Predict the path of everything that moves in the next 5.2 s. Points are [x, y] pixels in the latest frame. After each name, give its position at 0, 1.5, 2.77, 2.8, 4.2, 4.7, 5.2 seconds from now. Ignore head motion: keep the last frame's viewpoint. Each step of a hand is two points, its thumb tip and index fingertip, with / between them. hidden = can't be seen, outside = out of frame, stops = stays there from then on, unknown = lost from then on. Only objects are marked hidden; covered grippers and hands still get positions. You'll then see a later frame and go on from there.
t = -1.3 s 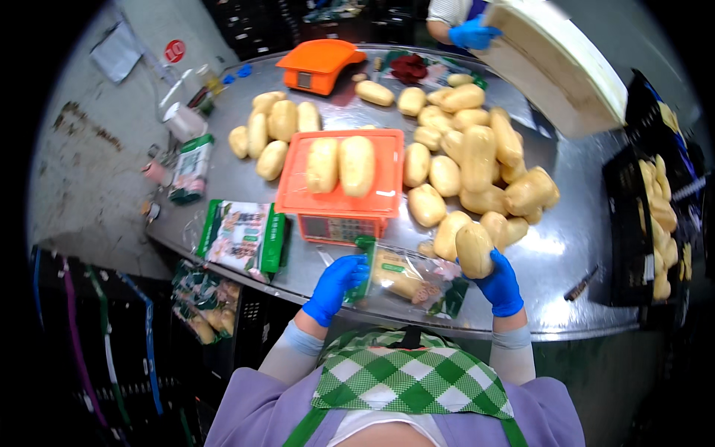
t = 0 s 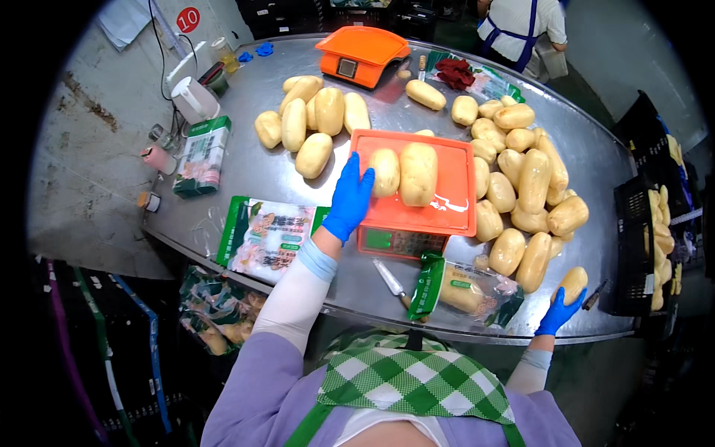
oval peeled lotus root: [571, 286] [554, 287] stops
long peeled lotus root: [418, 173] [426, 171] [504, 208] [521, 219] [530, 246] [459, 206] [361, 269]
left hand: [365, 174]/[349, 157] [307, 270]/[301, 266] [299, 262]/[288, 265] [296, 262]/[287, 266] [299, 271]/[298, 268] [311, 280]/[304, 284] [329, 281]/[317, 281]
right hand: [562, 286]/[582, 285] [421, 198]/[438, 156] [507, 234]/[523, 208] [526, 247]/[542, 226] [537, 270]/[541, 245] [467, 235]/[476, 200] [392, 256]/[366, 262]

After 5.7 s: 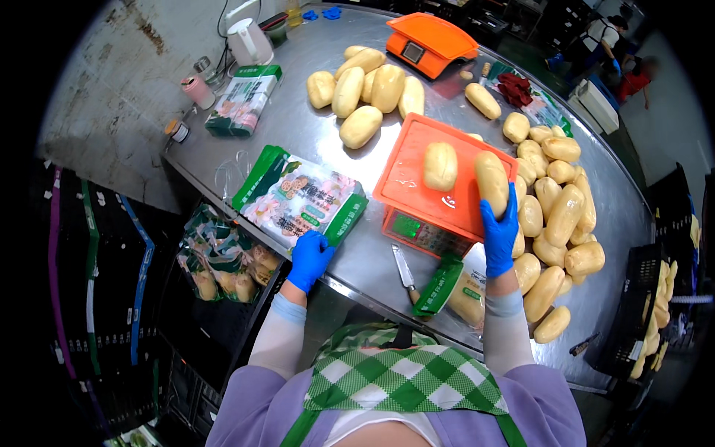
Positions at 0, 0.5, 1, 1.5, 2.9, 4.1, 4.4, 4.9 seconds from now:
long peeled lotus root: [492, 184] [475, 178] [475, 178] [482, 176] [478, 179] [478, 179] [477, 178] [483, 184]
green-topped printed plastic bag: [304, 201] [304, 201] [304, 201] [302, 203] [277, 237] [293, 201] [291, 200] [285, 195]
left hand: [330, 249]/[324, 248] [331, 244]/[319, 248] [336, 255]/[324, 248] [316, 239]/[317, 231] [237, 189]/[235, 180] [326, 232]/[322, 234] [331, 229]/[320, 237] [319, 225]/[319, 220]
right hand: [482, 204]/[509, 185] [512, 214]/[529, 200] [463, 206]/[492, 177] [470, 198]/[496, 170] [335, 247]/[319, 242] [375, 245]/[371, 237] [470, 204]/[495, 175] [505, 207]/[482, 188]

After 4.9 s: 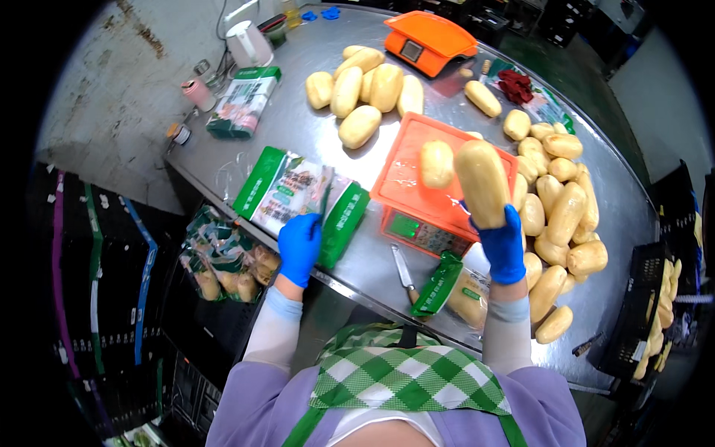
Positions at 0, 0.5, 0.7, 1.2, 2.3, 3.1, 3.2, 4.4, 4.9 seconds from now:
long peeled lotus root: [483, 183] [350, 235] [351, 237] [336, 204] [331, 220] [322, 216] stops
short peeled lotus root: [437, 164] [437, 164] [437, 164] [437, 164] [437, 164] [437, 164] [437, 164] [405, 271] [341, 244]
green-topped printed plastic bag: [286, 194] [302, 200] [299, 203] [311, 196] [332, 227] [328, 233] [330, 232] [332, 230] [325, 230]
left hand: [319, 224]/[320, 219] [315, 219]/[313, 218] [323, 224]/[320, 224] [363, 253]/[358, 252] [327, 260]/[328, 264] [304, 244]/[308, 247] [307, 243]/[310, 249] [310, 244]/[314, 247] [325, 257]/[330, 259]
right hand: [505, 206]/[482, 187] [368, 241]/[361, 224] [362, 238]/[359, 220] [371, 225]/[355, 213] [344, 252]/[338, 241] [378, 271]/[375, 261] [418, 239]/[416, 229] [419, 278]/[414, 261] [355, 257]/[346, 245]

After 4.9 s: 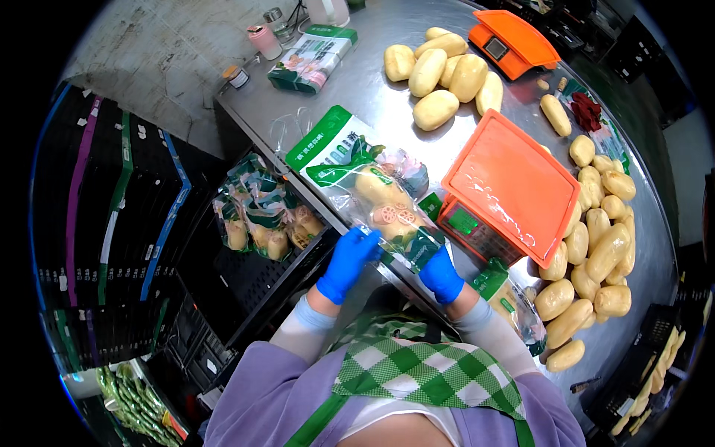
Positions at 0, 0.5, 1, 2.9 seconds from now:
long peeled lotus root: [382, 190] [378, 187] [376, 189] [352, 49]
short peeled lotus root: [398, 226] [388, 222] [380, 226] hidden
green-topped printed plastic bag: [380, 207] [375, 205] [374, 208] [345, 44]
left hand: [376, 235]/[380, 238] [377, 245]/[382, 246] [376, 251]/[382, 252] [347, 61]/[342, 44]
right hand: [407, 242]/[400, 227] [405, 238]/[395, 227] [394, 243]/[396, 221] [405, 280]/[408, 249]

